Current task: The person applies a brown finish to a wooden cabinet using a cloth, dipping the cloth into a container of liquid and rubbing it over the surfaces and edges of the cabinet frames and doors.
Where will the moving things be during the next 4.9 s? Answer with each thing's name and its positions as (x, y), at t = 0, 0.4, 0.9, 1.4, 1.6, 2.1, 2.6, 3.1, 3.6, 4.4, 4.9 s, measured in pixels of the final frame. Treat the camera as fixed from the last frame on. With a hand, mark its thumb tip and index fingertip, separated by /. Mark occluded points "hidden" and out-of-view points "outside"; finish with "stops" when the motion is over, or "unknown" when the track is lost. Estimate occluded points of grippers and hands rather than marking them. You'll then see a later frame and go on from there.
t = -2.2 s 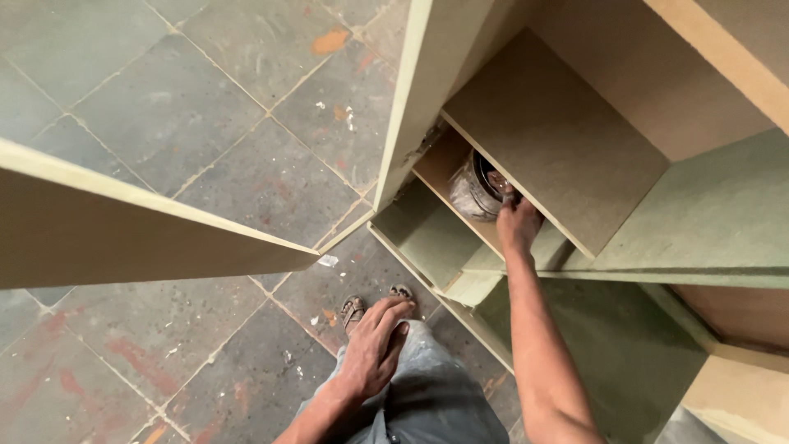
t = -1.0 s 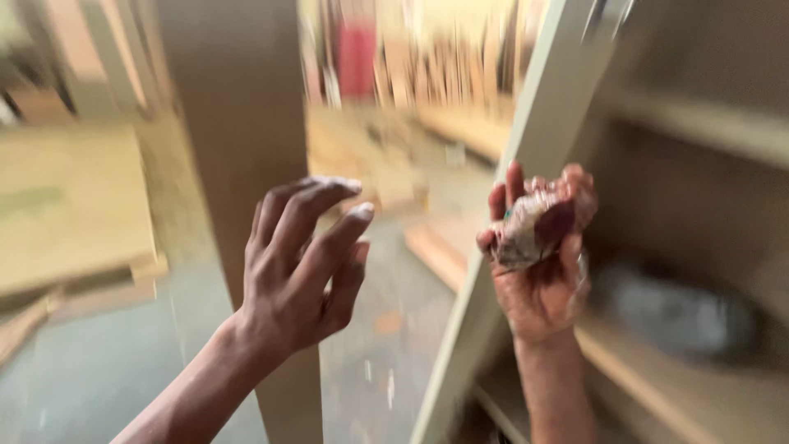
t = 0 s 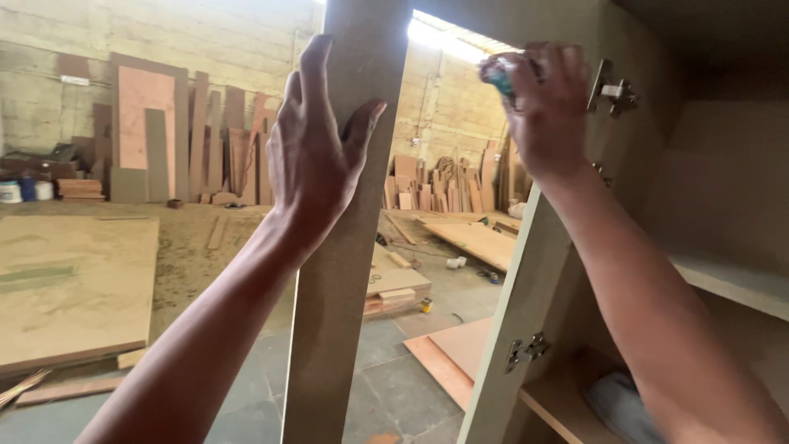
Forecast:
stained cloth wad with teal patch: (503, 74) (536, 66) (544, 70) (483, 59) (459, 89) (409, 132) (398, 408) (394, 316) (442, 132) (357, 425) outside
wooden cabinet door frame: (339, 247) (346, 247) (353, 247) (342, 257) (336, 269) (314, 264) (297, 262) (264, 260) (263, 282) (258, 348) (257, 392)
left hand: (383, 98)/(324, 33) (360, 86)/(306, 28) (347, 97)/(298, 41) (351, 103)/(303, 45) (349, 112)/(298, 49) (315, 322)/(291, 282) (320, 365)/(292, 329) (299, 389)/(267, 350) (302, 442)/(271, 403) outside outside
right hand: (517, 92)/(519, 66) (532, 67)/(545, 55) (522, 72)/(549, 56) (455, 67)/(476, 41) (454, 63)/(477, 49) (389, 124)/(395, 124) (378, 409)/(396, 369) (375, 333)/(408, 294) (455, 147)/(470, 113) (342, 441)/(354, 399) outside

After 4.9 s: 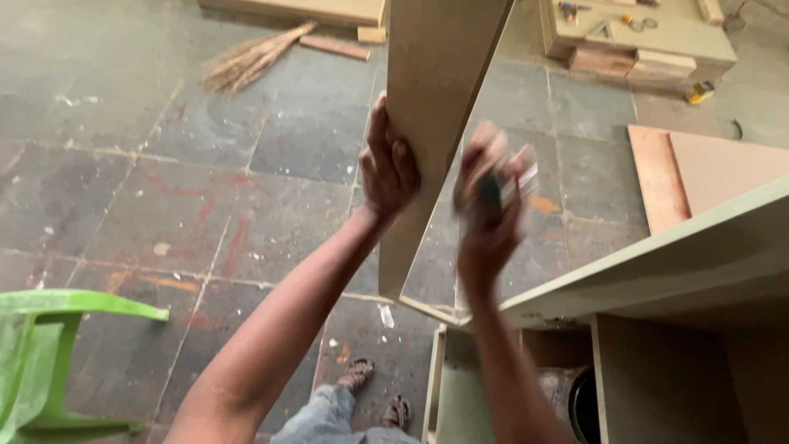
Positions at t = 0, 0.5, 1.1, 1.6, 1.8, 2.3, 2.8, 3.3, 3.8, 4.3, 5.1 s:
stained cloth wad with teal patch: (486, 187) (441, 249) (411, 284) (392, 293) (382, 293) (380, 324) (386, 329) (368, 331) (376, 339) (396, 351) (430, 358)
wooden cabinet door frame: (432, 99) (421, 152) (399, 200) (371, 225) (350, 230) (333, 253) (329, 282) (324, 297) (324, 305) (326, 310) (326, 311)
left hand: (401, 140)/(377, 100) (393, 152)/(369, 110) (367, 180)/(367, 163) (355, 241)/(352, 230) (341, 255)/(335, 240) (337, 281)/(340, 270) (352, 316)/(353, 312) (358, 327)/(356, 319) (369, 335)/(370, 330) stops
right hand: (477, 195)/(506, 169) (437, 249)/(443, 229) (411, 292)/(413, 262) (384, 304)/(399, 273) (380, 308)/(386, 278) (382, 336)/(388, 309) (383, 334)/(386, 319) (362, 340)/(374, 328) (372, 348)/(379, 335) (392, 355)/(398, 341) (444, 349)/(438, 351)

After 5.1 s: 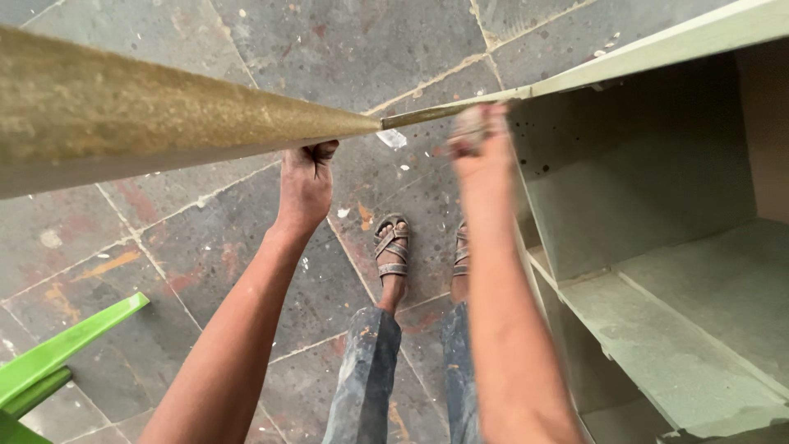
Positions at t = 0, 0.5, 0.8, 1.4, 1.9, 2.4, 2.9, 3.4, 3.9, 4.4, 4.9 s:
stained cloth wad with teal patch: (471, 128) (405, 139) (505, 114) (449, 132) (505, 112) (690, 62) (686, 97) outside outside outside outside
wooden cabinet door frame: (173, 123) (189, 144) (196, 161) (192, 181) (192, 210) (173, 185) (178, 91) outside (330, 37) stops
left hand: (328, 144)/(323, 137) (330, 138)/(327, 136) (330, 132)/(326, 134) (336, 129)/(334, 127) (328, 129)/(327, 122) (331, 152)/(329, 142) (382, 165)/(374, 146) (527, 207)/(523, 165) (625, 238)/(554, 161) outside/(761, 412) (725, 432)/outside
right hand: (500, 102)/(486, 109) (407, 116)/(412, 121) (526, 91)/(514, 91) (458, 116)/(463, 127) (489, 114)/(512, 115) (686, 39)/(729, 58) (668, 74)/(711, 88) outside outside outside outside

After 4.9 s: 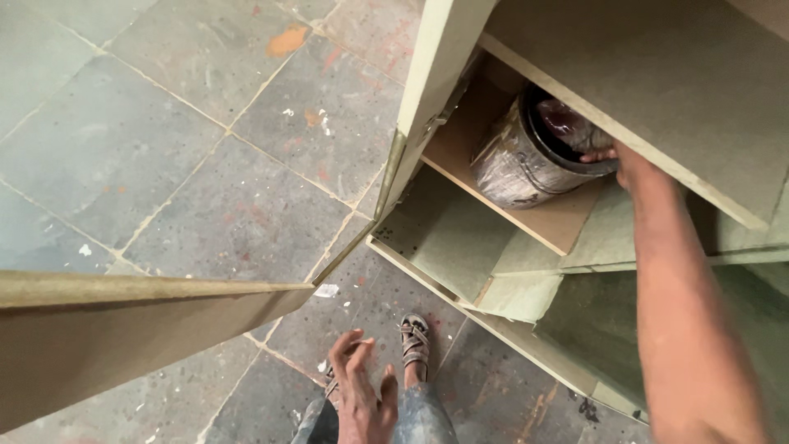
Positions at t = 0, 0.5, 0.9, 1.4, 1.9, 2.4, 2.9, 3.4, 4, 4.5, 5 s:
stained cloth wad with teal patch: (572, 127) (571, 126) (600, 122) (424, 235) (335, 217) (307, 199) (300, 128) outside outside (430, 100) hidden
wooden cabinet door frame: (148, 321) (148, 321) (148, 321) (148, 321) (148, 321) (148, 321) (148, 321) (188, 41) outside outside outside
left hand: (387, 371)/(370, 341) (391, 364)/(382, 331) (380, 379)/(376, 340) (352, 364)/(337, 341) (241, 414)/(209, 402) (200, 429)/(167, 414) outside unknown
right hand: (605, 114)/(604, 110) (589, 134)/(584, 111) (570, 186)/(566, 128) (436, 238)/(444, 202) (313, 204)/(340, 198) (284, 184)/(309, 184) (247, 91)/(305, 110) unknown

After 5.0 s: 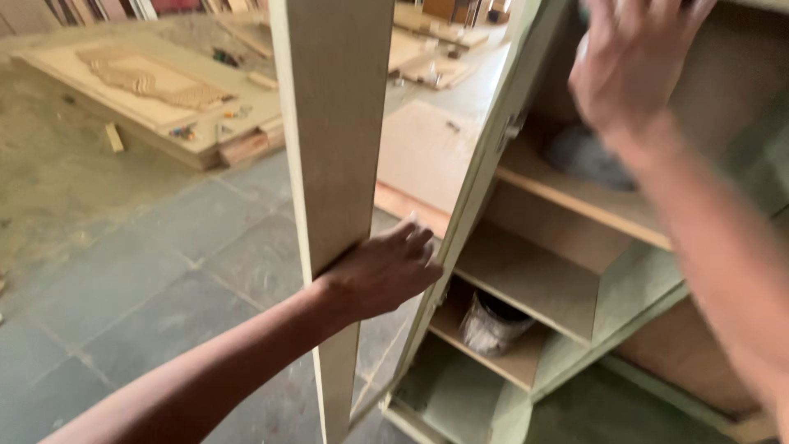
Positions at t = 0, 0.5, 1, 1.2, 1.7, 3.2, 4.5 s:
stained cloth wad with teal patch: (471, 209) (517, 83) outside outside outside outside outside
wooden cabinet door frame: (339, 173) (361, 116) (377, 86) (379, 64) (387, 34) (415, 41) outside
left hand: (412, 277)/(421, 269) (407, 205)/(402, 203) (395, 211)/(390, 202) (402, 207)/(400, 206) (398, 209)/(391, 211) (347, 124)/(404, 140) (751, 386)/(722, 294)

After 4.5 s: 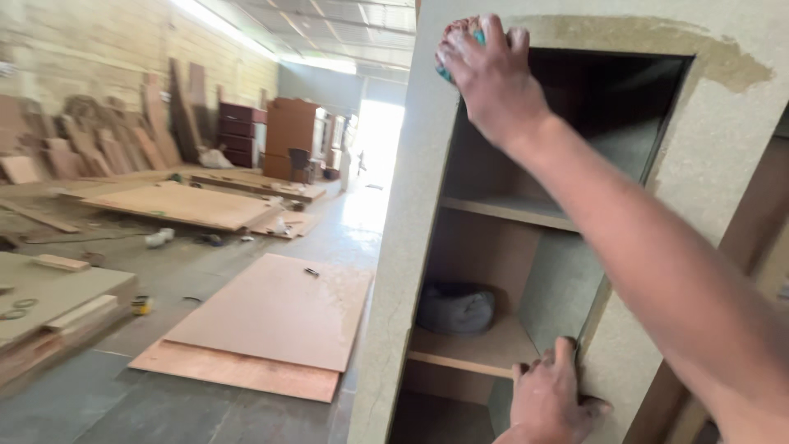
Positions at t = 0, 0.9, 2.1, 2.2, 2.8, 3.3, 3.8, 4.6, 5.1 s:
stained cloth wad with teal patch: (459, 49) hidden outside outside outside outside outside outside outside
wooden cabinet door frame: (641, 333) outside outside outside outside outside outside outside outside
left hand: (610, 417)/(567, 355) outside outside outside outside outside outside outside outside/(769, 408)
right hand: (479, 71)/(450, 50) (434, 330)/(402, 310) outside outside outside outside outside outside outside

